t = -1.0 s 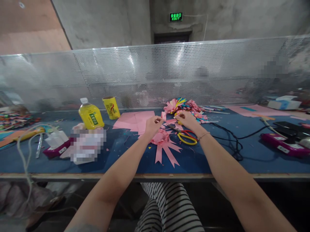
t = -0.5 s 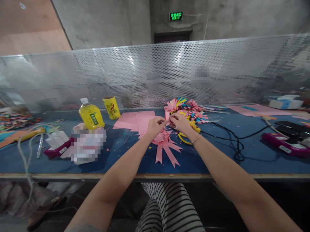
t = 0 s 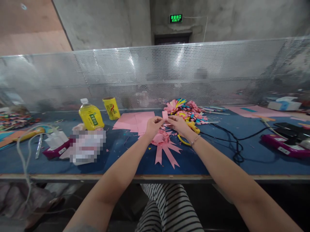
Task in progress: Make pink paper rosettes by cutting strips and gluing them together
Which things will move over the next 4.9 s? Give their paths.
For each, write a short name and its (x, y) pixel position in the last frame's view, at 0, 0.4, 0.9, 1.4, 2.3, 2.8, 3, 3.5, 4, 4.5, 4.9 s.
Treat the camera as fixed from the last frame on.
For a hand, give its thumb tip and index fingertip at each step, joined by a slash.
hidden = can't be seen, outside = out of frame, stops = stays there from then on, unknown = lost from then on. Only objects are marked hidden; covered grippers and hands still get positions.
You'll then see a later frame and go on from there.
pink paper rosette with tails: (162, 140) (162, 140) (162, 140) (161, 144) (160, 129) stops
small pink paper strip: (165, 116) (165, 116) (171, 115) (174, 119) (172, 121) hidden hidden hidden hidden hidden hidden
left hand: (166, 120)/(164, 122) (167, 120)/(164, 122) (159, 119)/(158, 120) (155, 138)/(155, 137) (158, 120)/(156, 115) (156, 119)/(155, 112) (155, 121)/(155, 113) stops
right hand: (166, 120)/(166, 119) (167, 119)/(167, 120) (171, 117)/(173, 117) (176, 120)/(177, 117) (175, 119)/(176, 118) (169, 122)/(170, 121) (169, 122)/(170, 121) (169, 122)/(169, 120) (169, 123)/(168, 120) (170, 121)/(169, 118) (169, 121)/(169, 117)

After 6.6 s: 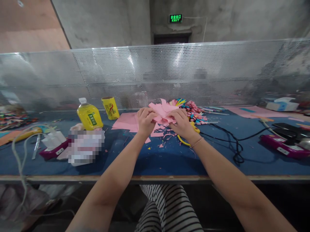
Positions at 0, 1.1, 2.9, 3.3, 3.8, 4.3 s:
pink paper rosette with tails: (163, 113) (164, 118) (163, 126) (163, 130) (162, 135) (162, 135)
left hand: (154, 114)/(157, 118) (157, 114)/(150, 104) (159, 125)/(157, 123) (158, 128)/(157, 127) (143, 127)/(145, 124) (146, 129)/(139, 125)
right hand: (171, 121)/(167, 118) (170, 118)/(173, 111) (176, 117)/(176, 119) (174, 127)/(172, 123) (174, 129)/(170, 127) (187, 127)/(186, 123)

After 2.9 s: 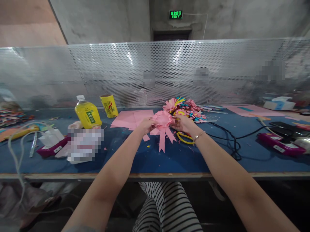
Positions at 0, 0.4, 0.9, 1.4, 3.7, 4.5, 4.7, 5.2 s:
pink paper rosette with tails: (162, 124) (163, 129) (161, 133) stops
yellow-handled scissors: (182, 135) (182, 135) (182, 135) (182, 135) (174, 117) (177, 113) (182, 113) (177, 113)
notched pink paper sheet: (143, 119) (143, 119) (143, 119) (146, 122) (142, 105) (161, 99) (167, 102) (160, 105)
left hand: (158, 123)/(156, 121) (157, 127)/(156, 125) (142, 125)/(144, 122) (145, 127)/(138, 123) (138, 116)/(137, 113) (157, 122)/(157, 114) (159, 123)/(159, 117) (161, 122)/(162, 121)
right hand: (175, 116)/(175, 118) (173, 125)/(172, 122) (174, 127)/(170, 126) (186, 125)/(185, 122) (173, 118)/(178, 113) (174, 114)/(180, 111) (175, 113)/(181, 109) (172, 115)/(178, 109)

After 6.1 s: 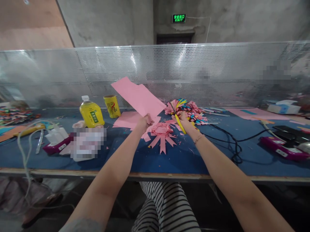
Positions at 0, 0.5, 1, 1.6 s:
notched pink paper sheet: (140, 99) (138, 93) (137, 90) (136, 88)

